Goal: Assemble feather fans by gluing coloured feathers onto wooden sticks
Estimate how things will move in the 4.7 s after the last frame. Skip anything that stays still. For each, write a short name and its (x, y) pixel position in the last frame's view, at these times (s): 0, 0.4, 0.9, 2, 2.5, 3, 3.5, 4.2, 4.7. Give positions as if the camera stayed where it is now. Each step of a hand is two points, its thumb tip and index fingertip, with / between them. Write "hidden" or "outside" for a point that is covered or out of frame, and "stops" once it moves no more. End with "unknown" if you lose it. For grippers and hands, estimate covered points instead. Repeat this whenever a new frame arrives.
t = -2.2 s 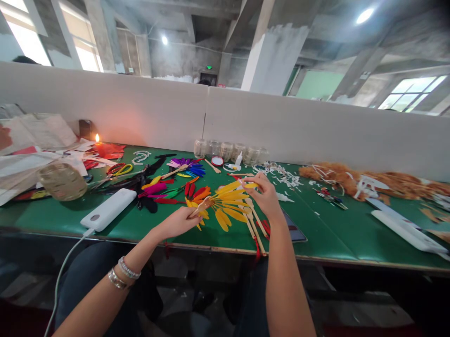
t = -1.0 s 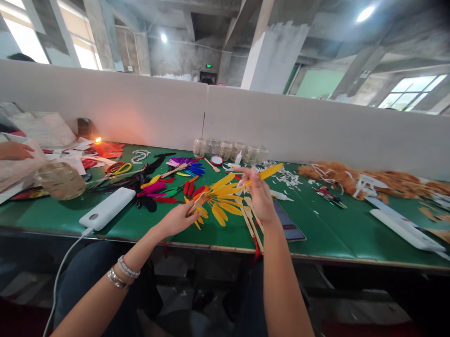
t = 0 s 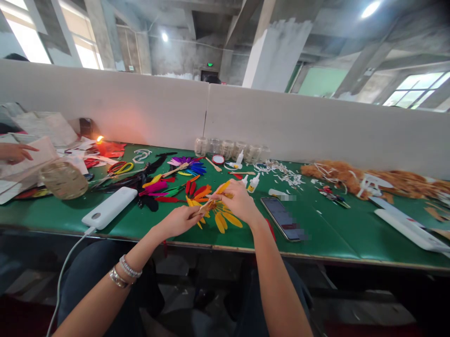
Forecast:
yellow feather fan with wooden handle: (214, 204) (214, 205) (215, 206) (215, 206) (217, 207) (215, 200) (207, 189) (179, 169) (179, 170)
single yellow feather: (223, 188) (225, 185) (227, 185) (235, 190) (244, 191) (237, 187) hidden hidden hidden
left hand: (203, 215)/(196, 221) (202, 217)/(195, 222) (202, 216)/(194, 222) (203, 216)/(194, 223) (204, 218)/(199, 224) (206, 213)/(198, 222) (202, 202)/(198, 210) (184, 184)/(180, 195) (185, 184)/(183, 192)
right hand: (212, 194)/(214, 202) (215, 191)/(216, 198) (216, 191)/(223, 196) (219, 199)/(221, 194) (232, 195)/(232, 197) (265, 171)/(252, 163) (263, 170)/(255, 161) (211, 197)/(207, 202) (190, 211)/(198, 213)

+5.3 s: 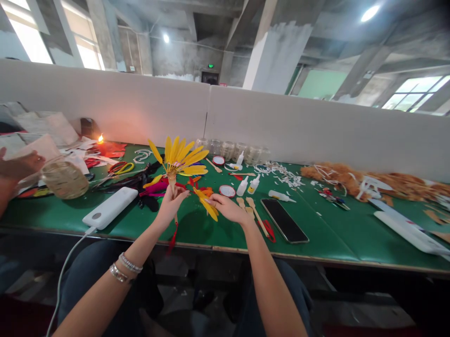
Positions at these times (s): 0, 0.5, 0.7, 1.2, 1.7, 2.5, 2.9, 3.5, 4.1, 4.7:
yellow feather fan with wooden handle: (174, 169) (180, 173) (179, 174) (184, 177) (185, 178) (188, 173) (191, 175) (186, 173) (183, 173) (179, 171)
bunch of loose yellow feathers: (207, 205) (201, 209) (199, 210) (201, 214) (204, 211) (205, 205) stops
left hand: (189, 190)/(181, 191) (194, 198)/(185, 185) (194, 200)/(186, 190) (197, 206)/(189, 192) (197, 207)/(189, 193) (201, 207)/(192, 195) (203, 211)/(196, 193) (200, 205)/(187, 197) (198, 202)/(183, 197) (196, 198)/(180, 197)
right hand: (207, 200)/(209, 207) (201, 202)/(204, 209) (197, 204)/(200, 209) (195, 203)/(197, 198) (200, 201)/(200, 207) (202, 188)/(198, 190) (206, 186)/(203, 194) (210, 186)/(210, 193) (213, 185)/(210, 193) (216, 183)/(209, 189)

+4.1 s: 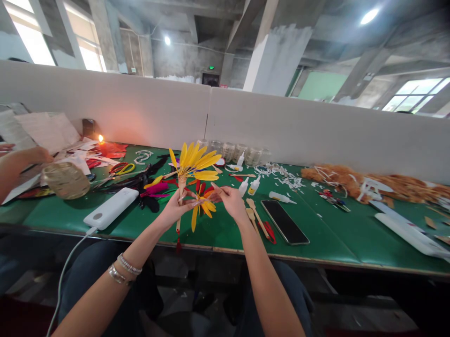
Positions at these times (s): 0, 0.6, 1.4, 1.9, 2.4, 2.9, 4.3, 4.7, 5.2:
yellow feather fan with wooden handle: (184, 174) (180, 172) (178, 171) (176, 170) (176, 169) (176, 170) (176, 172) (180, 171) (182, 170)
single yellow feather: (194, 218) (191, 214) (190, 213) stops
right hand: (213, 186)/(210, 194) (217, 184)/(210, 190) (215, 194)/(212, 174) (210, 190)/(208, 196) (217, 183)/(204, 185) (215, 186)/(209, 188) (199, 211)/(192, 191) (200, 205)/(191, 198) (203, 205)/(193, 199)

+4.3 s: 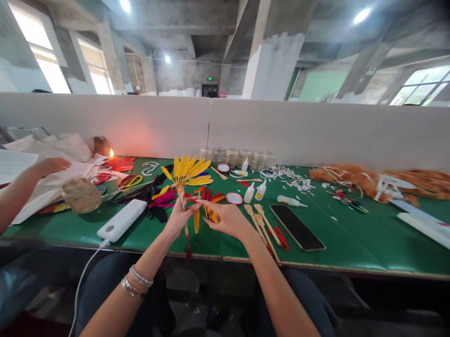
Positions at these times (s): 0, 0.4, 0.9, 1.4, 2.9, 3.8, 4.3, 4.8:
yellow feather fan with wooden handle: (181, 183) (185, 181) (187, 180) (180, 178) (187, 196) stops
single yellow feather: (196, 220) (197, 220) (199, 220) (215, 194) (211, 212) stops
left hand: (201, 206)/(190, 201) (202, 206)/(191, 204) (201, 206)/(193, 205) (189, 194)/(196, 195) (179, 195)/(174, 207) (181, 197)/(176, 206) (177, 193)/(177, 202) (178, 192)/(174, 205)
right hand: (206, 219)/(198, 200) (206, 214)/(197, 207) (209, 214)/(199, 208) (214, 204)/(209, 205) (205, 227)/(217, 239) stops

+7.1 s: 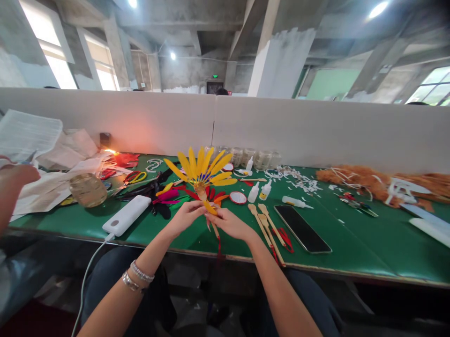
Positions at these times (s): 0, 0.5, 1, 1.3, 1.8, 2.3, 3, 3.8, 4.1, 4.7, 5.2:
yellow feather fan with wooden handle: (199, 183) (206, 179) (218, 198) (220, 200) (221, 207) (224, 206) (224, 208) (226, 211) (227, 212) (229, 208) (213, 182)
single yellow feather: (210, 209) (250, 182) (265, 197) (266, 200) (247, 198) (236, 192) (240, 193) (250, 200) (249, 201) (254, 201) hidden
left hand: (210, 207)/(213, 207) (200, 198)/(201, 205) (204, 208)/(206, 214) (201, 208)/(206, 210) (203, 212)/(209, 214) (205, 214)/(211, 214) (202, 215)/(210, 212) (203, 216)/(211, 213) (203, 217)/(211, 213) (204, 215)/(211, 213) (205, 201)/(208, 201)
right hand: (205, 215)/(209, 224) (244, 194)/(232, 198) (239, 194)/(240, 204) (240, 195)/(235, 194) (230, 199)/(225, 193) (228, 198)/(226, 188) (230, 196)/(232, 196) (237, 202)/(236, 203) (239, 202)/(238, 204) (244, 198)/(247, 190) (232, 215)/(233, 228)

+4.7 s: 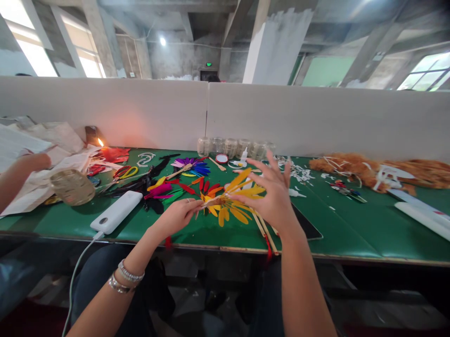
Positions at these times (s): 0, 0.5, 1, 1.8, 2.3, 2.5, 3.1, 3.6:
yellow feather fan with wooden handle: (222, 199) (205, 173) (197, 171) (183, 186) (184, 189) (188, 184) (230, 156) (225, 160)
left hand: (197, 208)/(205, 205) (197, 193)/(200, 193) (197, 193)/(199, 190) (171, 180)/(171, 196) (173, 182)/(168, 202) (167, 182)/(174, 191) (165, 177)/(170, 182) (207, 210)/(211, 200)
right hand: (236, 189)/(239, 181) (224, 207)/(225, 220) (188, 223)/(191, 234) (198, 245)/(205, 251) (199, 247)/(208, 248) (200, 238)/(209, 241) (223, 213)/(226, 218) (223, 219)/(227, 222)

